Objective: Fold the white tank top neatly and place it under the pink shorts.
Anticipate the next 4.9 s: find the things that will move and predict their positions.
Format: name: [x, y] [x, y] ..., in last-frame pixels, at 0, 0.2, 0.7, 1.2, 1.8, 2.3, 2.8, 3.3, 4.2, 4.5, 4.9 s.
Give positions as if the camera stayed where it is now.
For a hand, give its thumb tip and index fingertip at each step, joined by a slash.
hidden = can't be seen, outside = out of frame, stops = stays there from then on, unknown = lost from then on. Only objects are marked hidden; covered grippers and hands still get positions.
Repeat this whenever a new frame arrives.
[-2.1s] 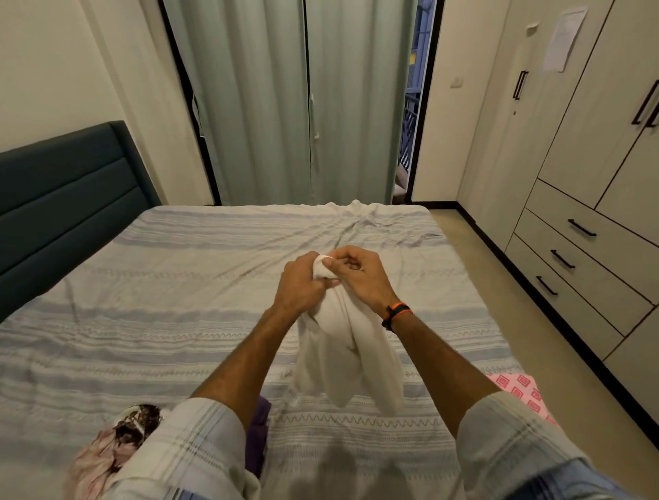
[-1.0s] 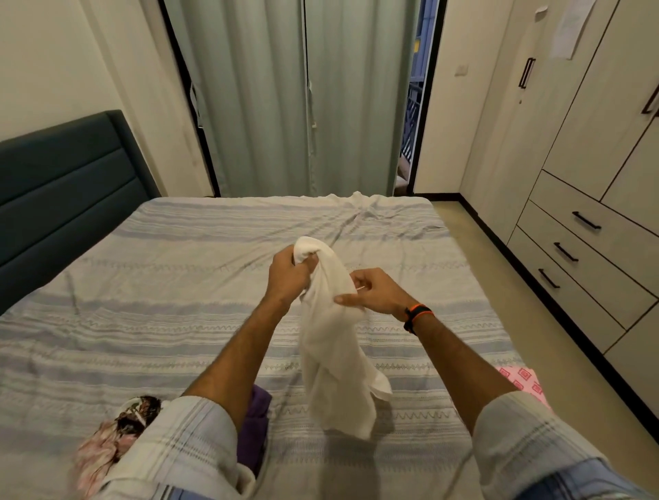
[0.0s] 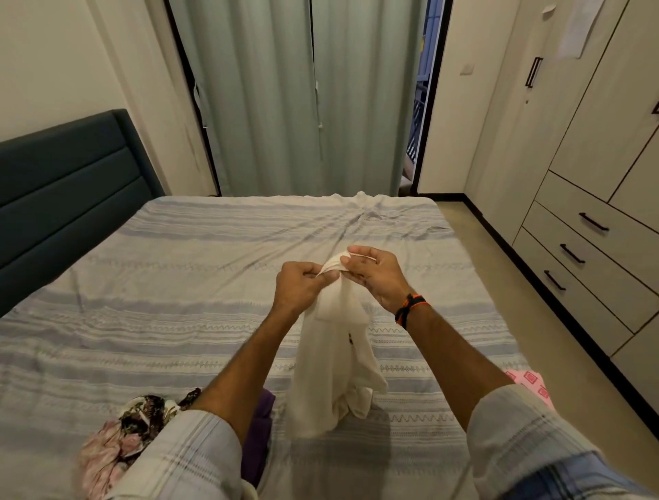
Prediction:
white tank top: [334, 350] [332, 357] [335, 363] [332, 351] [337, 336] [326, 362] [339, 336] [334, 335] [331, 362] [333, 366] [326, 356]
left hand: [338, 275]/[330, 277] [336, 269]/[328, 286] [319, 272]/[320, 283] [322, 283]/[322, 286] [303, 314]/[294, 319] [332, 283]/[326, 287] [300, 311]/[283, 306] [268, 276]/[263, 280] [269, 287]/[252, 298] [296, 296]/[286, 308] [268, 280]/[270, 299]
right hand: [341, 262]/[346, 252] [333, 282]/[340, 262] [327, 304]/[326, 286] [324, 284]/[337, 272] [372, 237]/[377, 242] [318, 311]/[319, 282] [363, 268]/[365, 264] [383, 265]/[385, 263] [363, 292]/[381, 301] [346, 304]/[350, 306] [371, 286]/[369, 288]

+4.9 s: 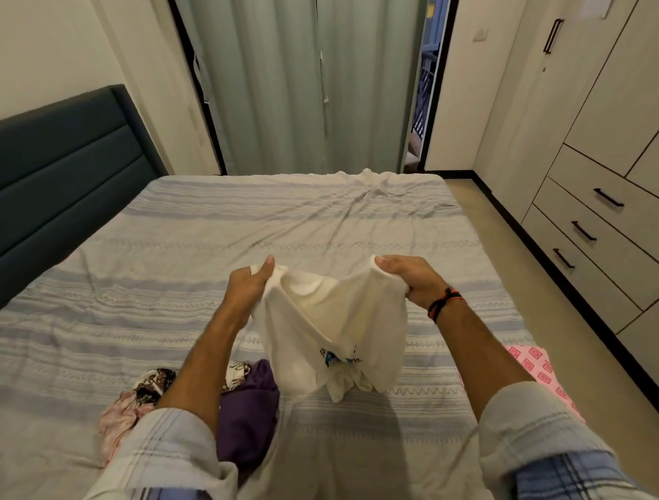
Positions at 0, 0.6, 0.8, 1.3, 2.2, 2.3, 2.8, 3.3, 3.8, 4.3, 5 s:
white tank top: [332, 330] [329, 340] [330, 350] [333, 354] [340, 358] [340, 358] [339, 365] [337, 358] [340, 349] [342, 315] [335, 296]
left hand: [273, 256]/[275, 274] [240, 308]/[222, 323] [281, 302]/[268, 307] [330, 299]/[325, 297] [342, 295]/[332, 286] [339, 299]/[331, 287] [335, 311]/[312, 274] [336, 302]/[328, 273] [343, 279]/[338, 281] [322, 294]/[312, 286] [250, 213]/[245, 218]
right hand: [377, 262]/[375, 263] [398, 292]/[408, 296] [373, 302]/[375, 297] [341, 299]/[340, 290] [337, 291]/[338, 273] [336, 294]/[336, 274] [345, 301]/[339, 279] [350, 294]/[336, 276] [338, 285]/[344, 271] [345, 228]/[343, 232] [405, 194]/[402, 205]

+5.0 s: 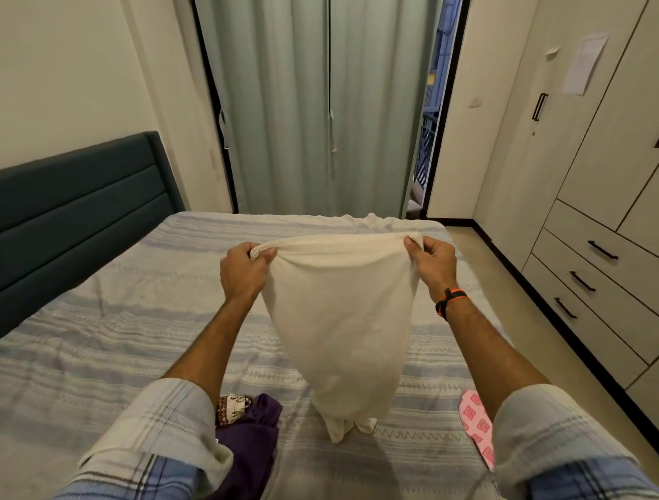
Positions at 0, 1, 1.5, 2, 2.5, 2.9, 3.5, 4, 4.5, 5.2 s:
white tank top: [342, 325] [349, 288] [345, 290] [349, 341] [346, 388] [346, 347] [356, 224] [353, 318] [335, 387] outside
left hand: [271, 246]/[266, 251] [273, 166]/[273, 177] [258, 151]/[257, 155] [280, 248]/[281, 257] [293, 351]/[294, 353] [294, 292]/[298, 297] [300, 148]/[306, 146] [290, 305]/[295, 308] [269, 445]/[273, 450] outside
right hand: [406, 237]/[404, 246] [443, 163]/[434, 166] [447, 147]/[438, 150] [426, 247]/[423, 256] [403, 340]/[405, 348] [400, 283]/[396, 289] [432, 147]/[426, 150] [425, 313]/[419, 315] [416, 451]/[409, 453] outside

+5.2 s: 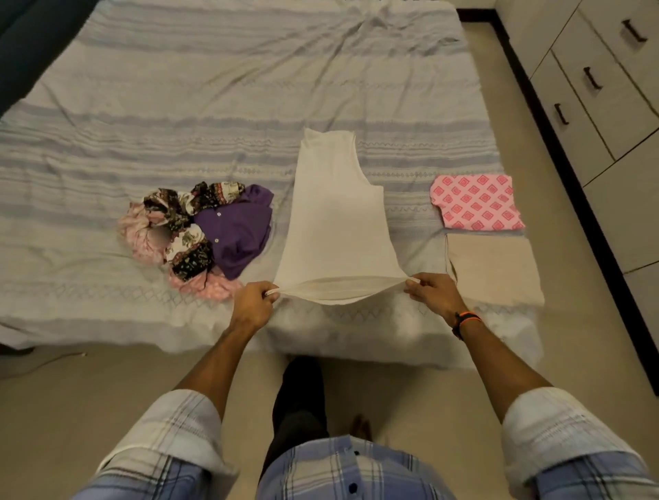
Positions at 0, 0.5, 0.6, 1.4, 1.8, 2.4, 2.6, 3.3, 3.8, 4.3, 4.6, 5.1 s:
white tank top: [337, 222] [348, 263] [349, 265] [345, 228] [342, 223] [340, 227] [340, 233] [341, 236] [340, 241] [341, 228] [343, 242] [346, 282]
left hand: [273, 296]/[277, 302] [276, 355]/[280, 355] [277, 356]/[282, 357] [292, 258]/[295, 262] [295, 233]/[295, 239] [334, 278]/[322, 252] [316, 293]/[306, 258] [308, 313]/[300, 294] [312, 300]/[323, 277] [304, 292]/[315, 272] [299, 309]/[309, 300] [295, 351]/[304, 339]
right hand: [408, 282]/[404, 284] [422, 346]/[417, 345] [423, 349]/[418, 348] [406, 261]/[404, 263] [391, 233]/[391, 235] [340, 271]/[348, 254] [366, 273]/[379, 253] [377, 308]/[384, 288] [377, 293]/[371, 281] [388, 284]/[378, 272] [400, 299]/[390, 300] [411, 344]/[400, 337]

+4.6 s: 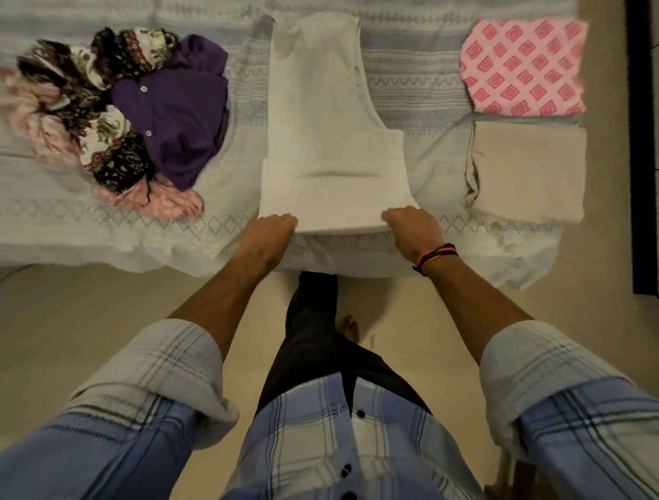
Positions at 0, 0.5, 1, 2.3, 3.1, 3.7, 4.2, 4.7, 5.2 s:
white tank top: [332, 139] [335, 201] [333, 172] [329, 157] [332, 155] [331, 157] [331, 156] [339, 213] [338, 187]
left hand: [273, 235]/[287, 222] [270, 289]/[282, 273] [260, 209]/[264, 195] [308, 235]/[282, 164] [334, 219]/[307, 179] [320, 238]/[312, 197] [279, 225]/[287, 198] [274, 262]/[285, 247] [273, 204]/[275, 185]
right hand: [406, 222]/[392, 221] [415, 279]/[401, 268] [422, 208]/[414, 195] [345, 211]/[386, 160] [324, 210]/[341, 180] [356, 237]/[358, 198] [389, 213]/[379, 194] [409, 256]/[397, 246] [415, 204]/[407, 189]

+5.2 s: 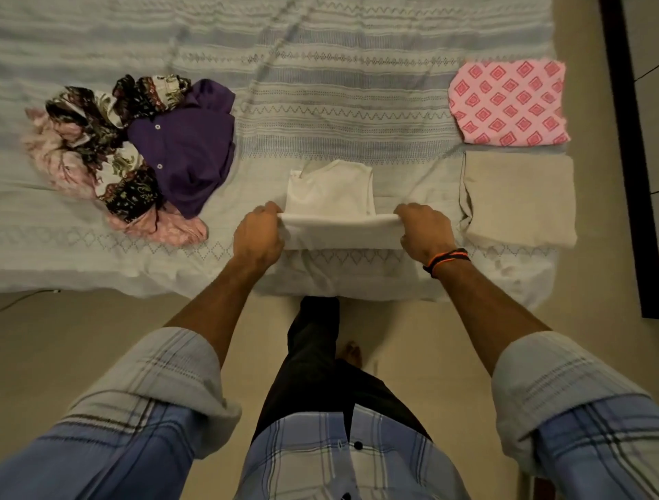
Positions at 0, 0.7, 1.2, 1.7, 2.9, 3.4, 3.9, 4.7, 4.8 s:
white tank top: [336, 214] [340, 194] [340, 196] [342, 197] [342, 201] [347, 196] [390, 179] [599, 146] [611, 138]
left hand: [273, 231]/[276, 213] [274, 161]/[274, 159] [329, 237]/[312, 175] [326, 235]/[306, 170] [312, 202]/[297, 205] [316, 193]/[302, 194] [355, 171]/[336, 167] [559, 140]/[535, 133] [566, 136]/[543, 129]
right hand: [410, 231]/[402, 216] [405, 168]/[401, 161] [334, 233]/[356, 176] [352, 231]/[381, 174] [373, 199]/[382, 198] [384, 195]/[391, 190] [436, 183]/[441, 177] outside/[658, 143] outside

